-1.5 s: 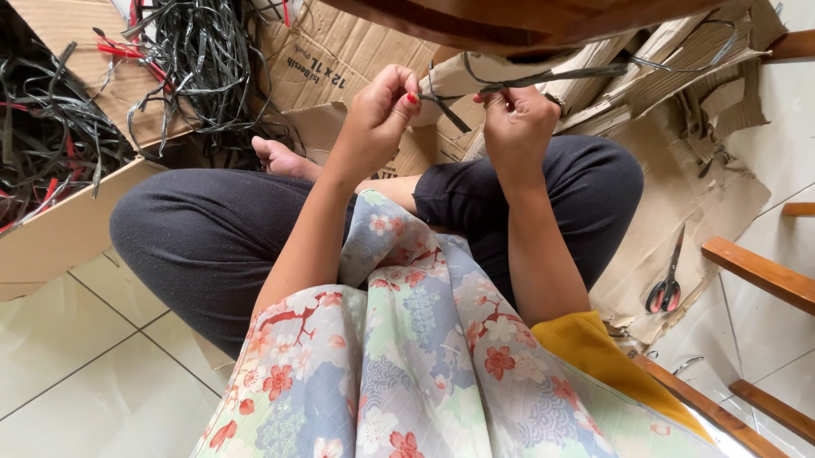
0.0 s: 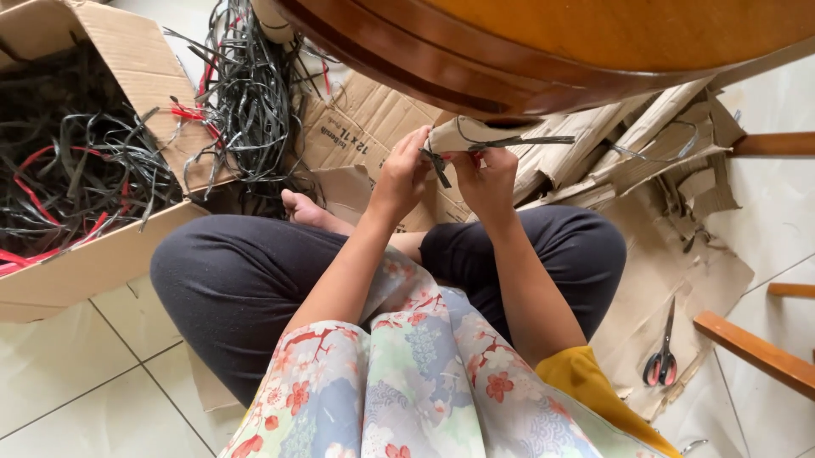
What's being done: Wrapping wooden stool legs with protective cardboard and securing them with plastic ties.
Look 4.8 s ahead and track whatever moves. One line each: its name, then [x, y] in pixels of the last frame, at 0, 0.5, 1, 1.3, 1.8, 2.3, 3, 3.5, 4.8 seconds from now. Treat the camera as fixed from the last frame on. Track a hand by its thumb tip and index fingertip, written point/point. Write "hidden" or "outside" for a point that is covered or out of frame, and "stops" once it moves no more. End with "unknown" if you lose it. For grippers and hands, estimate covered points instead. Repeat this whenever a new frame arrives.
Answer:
black plastic tie: [434, 158] [437, 145] [439, 141] [439, 146] [422, 129] stops
thin dark grey plastic tie: hidden hidden hidden hidden hidden [288, 179] [391, 207] [471, 114] [404, 160]
left hand: [432, 167]/[426, 130] [438, 151]/[429, 115] [437, 149]/[429, 114] [437, 152]/[432, 116] [336, 230]/[321, 190] [385, 263]/[380, 250] [369, 252]/[368, 250] [360, 153]/[351, 116] [394, 206]/[393, 208]
right hand: [445, 146]/[450, 153] [453, 138]/[465, 126] [449, 134]/[468, 124] [449, 137]/[469, 132] [419, 228]/[430, 212] [294, 168]/[303, 166] [424, 206]/[418, 202] [477, 120]/[470, 116] [451, 151]/[440, 159]

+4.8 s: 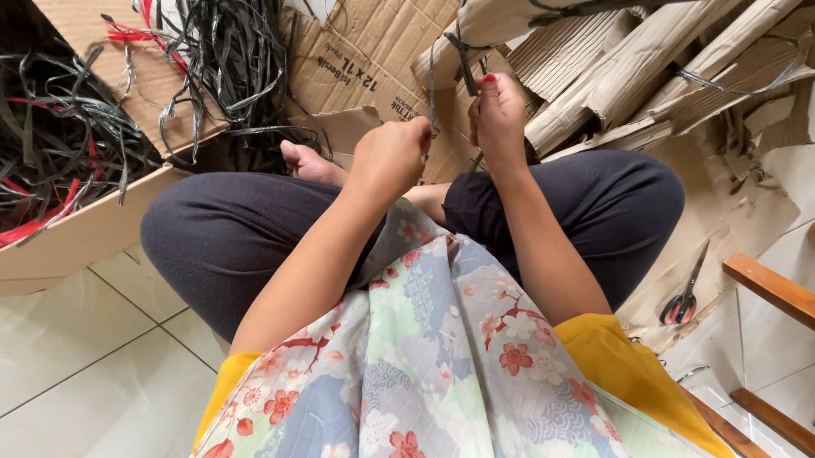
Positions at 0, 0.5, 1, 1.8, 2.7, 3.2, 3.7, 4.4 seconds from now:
thin dark grey plastic tie: [432, 89] [441, 88] [437, 88] [425, 72] [419, 85] [423, 80] [422, 70] [436, 79]
left hand: [419, 147]/[418, 150] [421, 149]/[431, 151] [416, 89]/[432, 85] [419, 92]/[424, 92] [395, 45]/[415, 56] [384, 31]/[396, 43] [368, 7]/[383, 34] [424, 77]/[425, 78]
right hand: [491, 76]/[476, 87] [465, 92]/[445, 102] [446, 106]/[445, 108] [442, 93]/[443, 91] [419, 127]/[422, 120] [425, 136]/[416, 131] [464, 96]/[463, 84] [439, 135]/[440, 136]

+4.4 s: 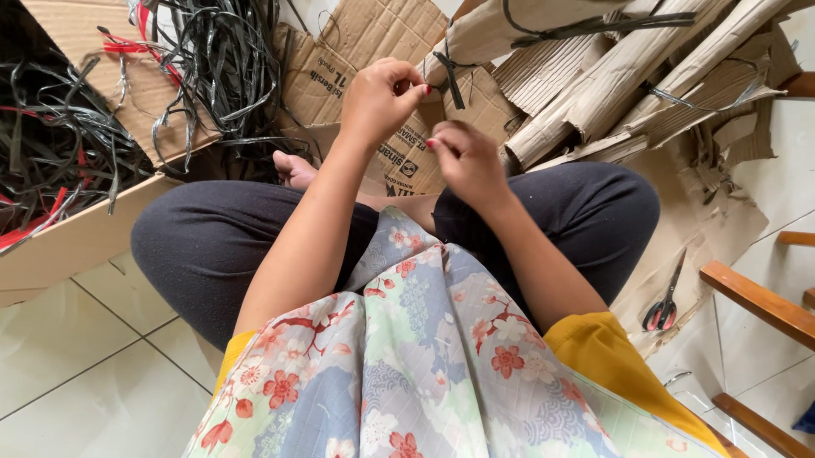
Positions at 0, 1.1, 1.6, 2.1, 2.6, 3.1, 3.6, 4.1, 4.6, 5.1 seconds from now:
wooden stool with cardboard-wrapped legs: [528, 15] [528, 15] [528, 15] [528, 15] [528, 15] [528, 15] [528, 15] [528, 15] [490, 22] [610, 18]
left hand: [418, 90]/[419, 91] [422, 100]/[423, 95] [421, 95]/[419, 96] [420, 98]/[418, 105] [414, 92]/[416, 93] [415, 94]/[420, 87] [412, 99]/[420, 91] [405, 91]/[407, 87] [409, 89]/[411, 89] [420, 94]/[426, 68]
right hand: [433, 146]/[434, 146] [426, 106]/[430, 101] [429, 106]/[432, 103] [436, 105]/[440, 96] [435, 102]/[453, 86] [430, 105]/[449, 87] [432, 103]/[448, 83] [425, 111]/[433, 96] [427, 93]/[431, 94] [521, 71]/[565, 28]

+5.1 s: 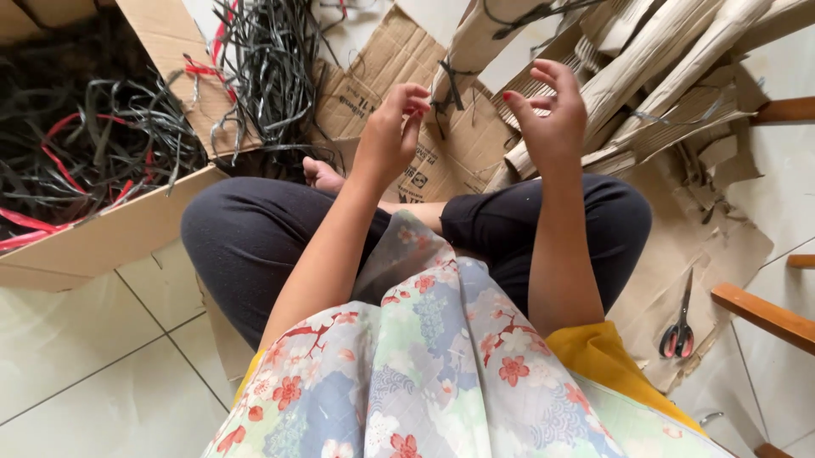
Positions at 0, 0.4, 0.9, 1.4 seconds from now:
wooden stool with cardboard-wrapped legs: [497, 18] [497, 18] outside outside
left hand: [419, 117]/[423, 94] [412, 127]/[432, 119] [415, 125]/[433, 114] [403, 119]/[417, 103]
right hand: [503, 97]/[537, 63] [490, 73]/[527, 34] [433, 62]/[469, 26] [445, 56]/[477, 26]

